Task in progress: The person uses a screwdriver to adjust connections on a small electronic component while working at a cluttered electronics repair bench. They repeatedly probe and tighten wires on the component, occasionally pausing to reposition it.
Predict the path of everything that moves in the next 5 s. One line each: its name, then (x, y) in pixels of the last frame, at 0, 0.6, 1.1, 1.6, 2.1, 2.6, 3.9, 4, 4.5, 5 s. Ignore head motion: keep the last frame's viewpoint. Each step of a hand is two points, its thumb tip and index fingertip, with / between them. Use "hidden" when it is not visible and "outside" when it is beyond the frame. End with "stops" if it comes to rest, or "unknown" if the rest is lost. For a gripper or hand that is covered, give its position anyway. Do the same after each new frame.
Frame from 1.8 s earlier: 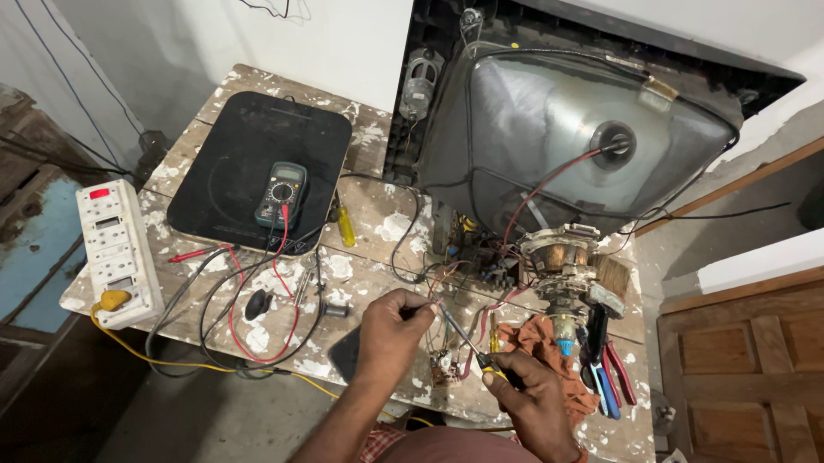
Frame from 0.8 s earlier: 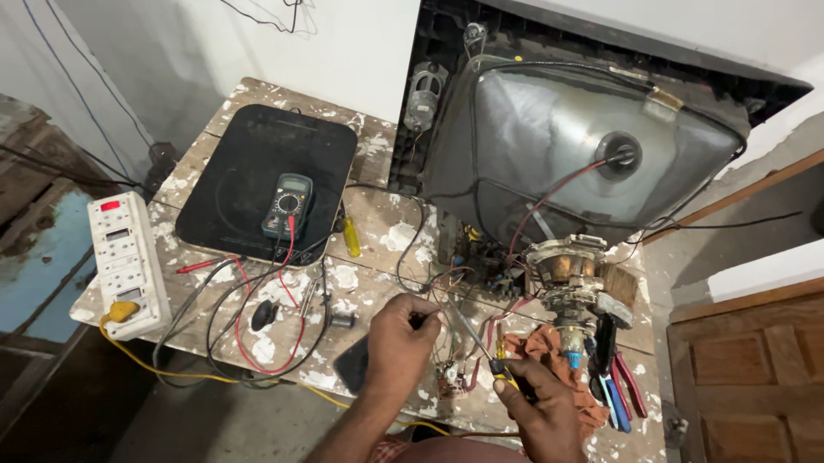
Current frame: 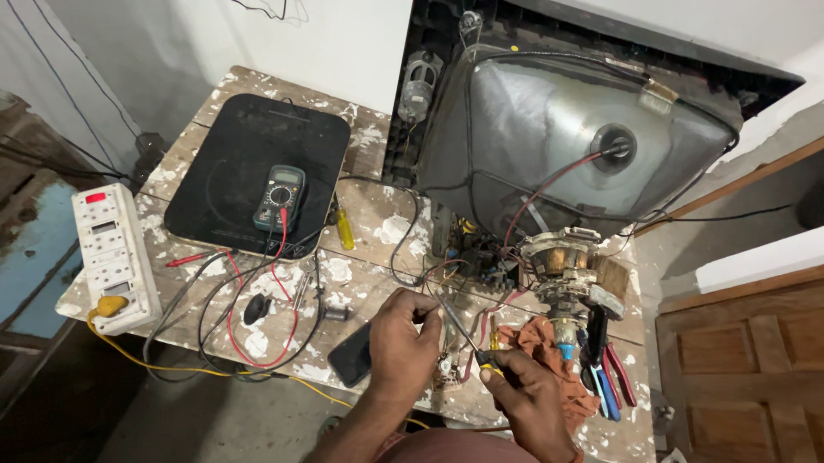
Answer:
screwdriver with yellow and black handle: (479, 354) (476, 355) (499, 319) (493, 315) (495, 321) (487, 315) (491, 301) (492, 302) (497, 298) (495, 305)
thin red wire: (436, 304) (437, 301) (451, 327) (450, 332) (453, 331) (455, 324) (451, 318) (450, 318) (456, 311) (461, 319)
left hand: (433, 312)/(430, 305) (433, 310)/(432, 302) (440, 333)/(442, 324) (443, 337)/(440, 329) (444, 331)/(439, 333) (447, 331)/(440, 326) (439, 313)/(449, 317) (438, 312)/(449, 316) (453, 310)/(462, 318) (458, 322)/(465, 329)
right hand: (487, 377)/(485, 368) (484, 375)/(481, 369) (473, 332)/(482, 356) (461, 335)/(458, 337) (460, 339)/(459, 336) (468, 322)/(466, 346) (470, 319)/(465, 322) (471, 319)/(469, 325) (474, 313)/(471, 325) (473, 323)/(469, 330)

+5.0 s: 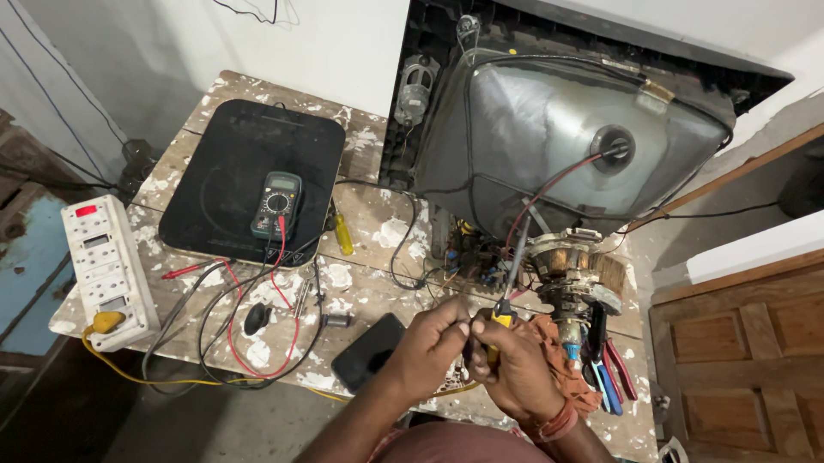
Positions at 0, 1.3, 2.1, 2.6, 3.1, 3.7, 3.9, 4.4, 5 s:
screwdriver with yellow and black handle: (502, 306) (501, 285) (513, 276) (493, 310) (479, 315) (469, 309) (465, 306) (491, 317) (502, 362)
thin red wire: (469, 322) (471, 307) (473, 290) (446, 308) (441, 322) (430, 363) (426, 355) (445, 333) (446, 315)
left hand: (467, 324)/(474, 331) (470, 312)/(477, 322) (464, 296)/(474, 295) (436, 294)/(438, 297) (425, 302)/(430, 306) (381, 365)/(387, 364) (397, 375)/(392, 365) (445, 343)/(446, 329) (442, 324)/(445, 318)
right hand: (480, 325)/(477, 332) (482, 310)/(481, 321) (499, 290)/(493, 309) (457, 331)/(461, 317) (458, 332)/(460, 322) (446, 327)/(452, 323) (443, 326)/(446, 316) (483, 336)/(472, 328) (506, 384)/(508, 369)

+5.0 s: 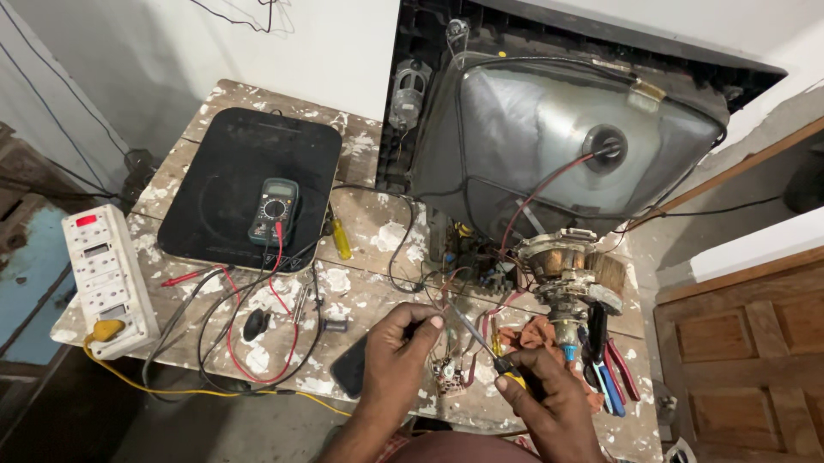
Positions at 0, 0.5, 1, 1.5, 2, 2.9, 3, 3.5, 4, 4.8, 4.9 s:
screwdriver with yellow and black handle: (498, 361) (494, 359) (493, 362) (494, 364) (496, 367) (496, 372) (496, 372) (502, 373) (500, 376) (508, 403) (517, 412)
thin red wire: (442, 315) (438, 308) (437, 312) (438, 310) (438, 317) (439, 325) (440, 324) (439, 327) (444, 330) (447, 386) (457, 396)
left hand: (437, 324)/(440, 318) (436, 325)/(439, 308) (438, 325)/(440, 322) (438, 327)/(440, 305) (438, 334)/(437, 307) (437, 337)/(441, 320) (438, 338)/(441, 321) (440, 341)/(443, 322) (443, 347)/(443, 324) (445, 396)/(448, 390) (453, 406)/(454, 400)
right hand: (503, 383)/(505, 369) (500, 381)/(502, 368) (499, 382)/(501, 372) (501, 384)/(504, 374) (502, 388)/(505, 377) (501, 391)/(504, 383) (501, 392)/(503, 383) (506, 394)/(507, 383) (505, 397)/(509, 390) (508, 416)/(511, 415) (517, 423)/(519, 420)

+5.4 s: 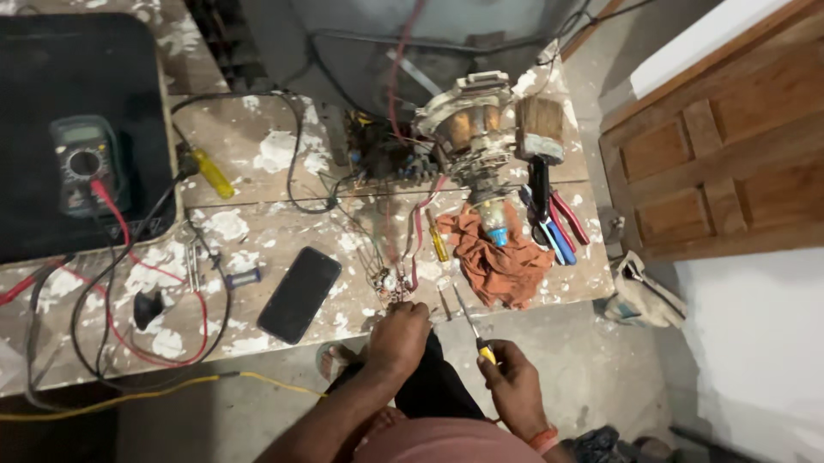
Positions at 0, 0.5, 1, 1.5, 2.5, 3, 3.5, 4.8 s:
screwdriver with yellow and black handle: (480, 342) (463, 360) (465, 354) (463, 354) (464, 354) (463, 352) (474, 354) (465, 356)
right hand: (481, 359)/(483, 349) (466, 368)/(470, 363) (465, 362)/(469, 359) (463, 361)/(466, 357) (463, 360)/(467, 358) (462, 359)/(466, 357) (472, 360)/(476, 355) (466, 363)/(469, 361)

